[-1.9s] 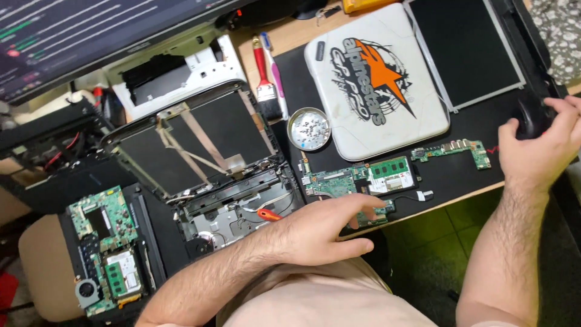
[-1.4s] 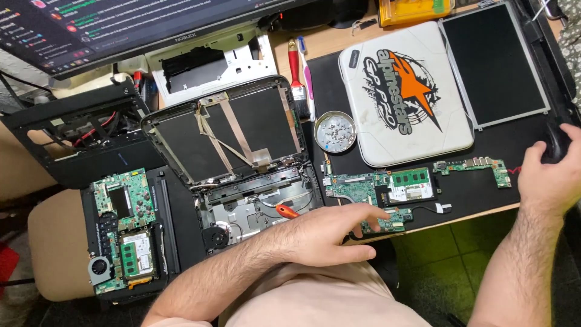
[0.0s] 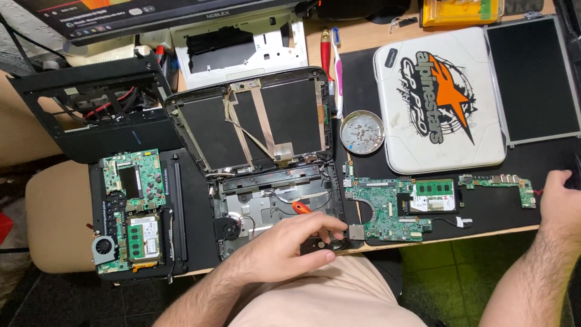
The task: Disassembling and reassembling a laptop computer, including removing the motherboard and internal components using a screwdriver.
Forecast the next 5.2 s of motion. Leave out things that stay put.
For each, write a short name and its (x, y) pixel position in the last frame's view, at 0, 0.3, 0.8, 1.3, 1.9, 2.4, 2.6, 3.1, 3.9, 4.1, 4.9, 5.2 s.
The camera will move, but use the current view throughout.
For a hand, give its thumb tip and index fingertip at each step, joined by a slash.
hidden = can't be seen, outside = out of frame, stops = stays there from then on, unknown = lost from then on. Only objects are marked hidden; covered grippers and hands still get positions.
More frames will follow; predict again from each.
orange-red screwdriver: (302, 209) (302, 209) (302, 209) (302, 209) (302, 209) (302, 209) (301, 215) (290, 210) (211, 202) (211, 202) (196, 218) (191, 216)
left hand: (331, 255)/(344, 230) (326, 252)/(339, 228) (309, 244)/(320, 228) (258, 235)/(263, 230) (244, 265)/(227, 264) (239, 260)/(225, 264) (238, 259)/(223, 265) (230, 243)/(220, 248) (221, 233)/(219, 225) (223, 229)/(221, 223) stops

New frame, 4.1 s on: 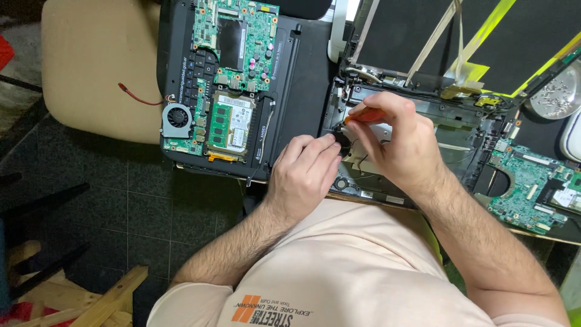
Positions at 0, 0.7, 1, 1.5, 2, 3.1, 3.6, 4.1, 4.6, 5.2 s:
orange-red screwdriver: (363, 115) (358, 130) (353, 126) (357, 129) (351, 120) (351, 110) (353, 111) (352, 112) (352, 125) (351, 122)
right hand: (352, 121)/(371, 102) (349, 145)/(366, 114) (362, 127)/(340, 118) (353, 132)/(355, 119) (366, 115)/(342, 115) (354, 110)/(341, 93) (358, 111)/(346, 93) (358, 114)/(346, 96) (363, 120)/(346, 119) (359, 123)/(347, 109)

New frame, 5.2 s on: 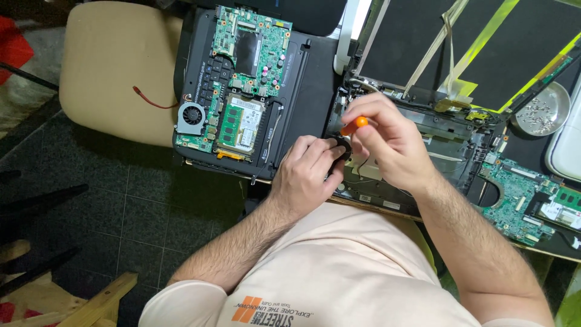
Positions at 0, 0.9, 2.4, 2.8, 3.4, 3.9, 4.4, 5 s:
orange-red screwdriver: (354, 125) (354, 123) outside outside (436, 158) (362, 154) (357, 157) (337, 172)
left hand: (340, 158)/(342, 150) (340, 158)/(340, 150) (337, 139)/(343, 135) (329, 147)/(335, 141) (329, 161)/(331, 134) (325, 163)/(332, 132) (324, 164)/(333, 143) (326, 167)/(332, 144)
right hand: (361, 127)/(350, 115) (346, 135)/(348, 104) outside outside (416, 161)/(430, 143) (352, 161)/(374, 136) (346, 159)/(366, 142) (334, 183)/(334, 157)

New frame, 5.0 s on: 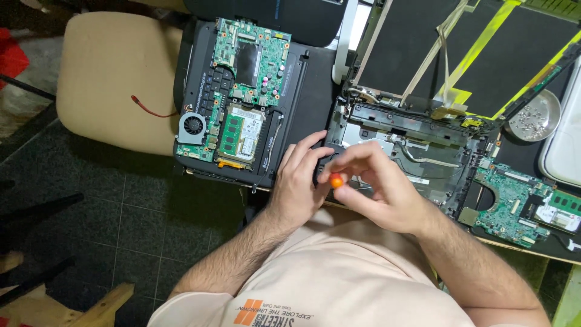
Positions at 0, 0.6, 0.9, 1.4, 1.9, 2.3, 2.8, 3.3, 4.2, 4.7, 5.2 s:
orange-red screwdriver: (337, 180) (343, 177) (339, 179) (341, 174) (342, 175) (340, 174) (343, 168) (341, 164) (390, 161) outside outside
left hand: (326, 174)/(331, 151) (324, 173)/(330, 152) (325, 171)/(330, 151) (323, 172)/(330, 151) (324, 174)/(331, 152) (324, 174)/(331, 152) (323, 170)/(330, 152) (324, 171)/(330, 152) (323, 170)/(331, 151) (334, 172)/(333, 149) (358, 180)/(360, 156)
right hand: (334, 190)/(334, 165) (342, 180)/(330, 174) (338, 183)/(330, 175) (344, 180)/(330, 165) (335, 184)/(336, 166) (337, 184)/(332, 169) (353, 167)/(332, 157) (344, 171)/(335, 156) (410, 161)/(393, 147) (576, 131)/outside (551, 130)/(556, 125)

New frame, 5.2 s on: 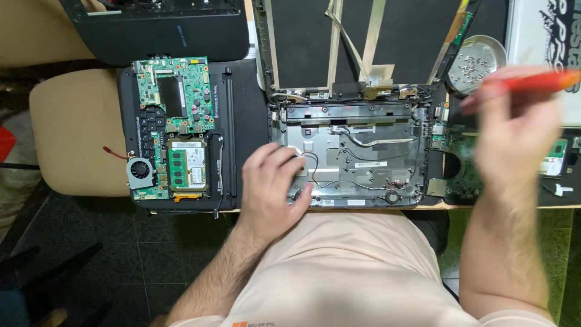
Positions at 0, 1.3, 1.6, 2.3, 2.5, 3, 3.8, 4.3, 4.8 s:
orange-red screwdriver: (531, 84) (338, 139) (331, 143) (338, 138) (340, 144) (337, 140) (352, 132) (395, 132) (551, 73)
left hand: (309, 182)/(303, 159) (328, 176)/(326, 153) stops
right hand: (486, 83)/(490, 76) (334, 143)/(340, 126) (344, 145)/(328, 136) (352, 133)/(332, 132) (337, 150)/(338, 129) (346, 136)/(328, 140) (341, 137)/(338, 118) (392, 133)/(398, 119) (517, 64)/(512, 67)

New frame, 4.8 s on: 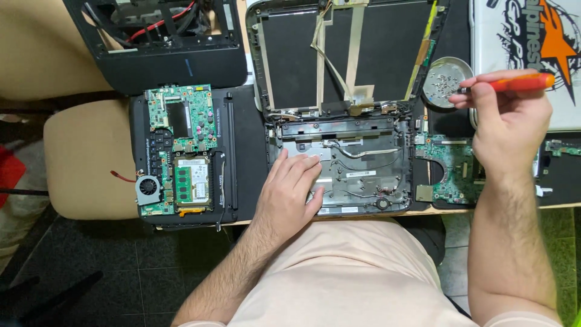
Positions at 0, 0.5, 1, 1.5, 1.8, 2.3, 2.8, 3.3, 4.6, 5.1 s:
orange-red screwdriver: (508, 84) (522, 67) (387, 156) (327, 164) (311, 166) (318, 165) (395, 148) (451, 168) outside outside
black cooling fan with metal heatsink plate: (309, 163) (309, 163) (309, 163) (309, 163) (291, 175) (294, 176) (339, 156) (396, 166) outside outside
left hand: (321, 185)/(321, 166) (321, 186)/(320, 164) (316, 191)/(286, 151) (293, 195)/(258, 151) (292, 195)/(261, 151) (292, 195)/(260, 153) (275, 191)/(254, 170) (298, 185)/(299, 184) (351, 190)/(340, 194) (365, 190)/(353, 193)
right hand: (480, 78)/(475, 81) (500, 63)/(499, 65) (363, 173)/(362, 154) (325, 191)/(323, 154) (317, 188)/(322, 163) (323, 189)/(323, 160) (366, 181)/(369, 130) (413, 196)/(428, 149) (547, 115)/outside (573, 203)/outside

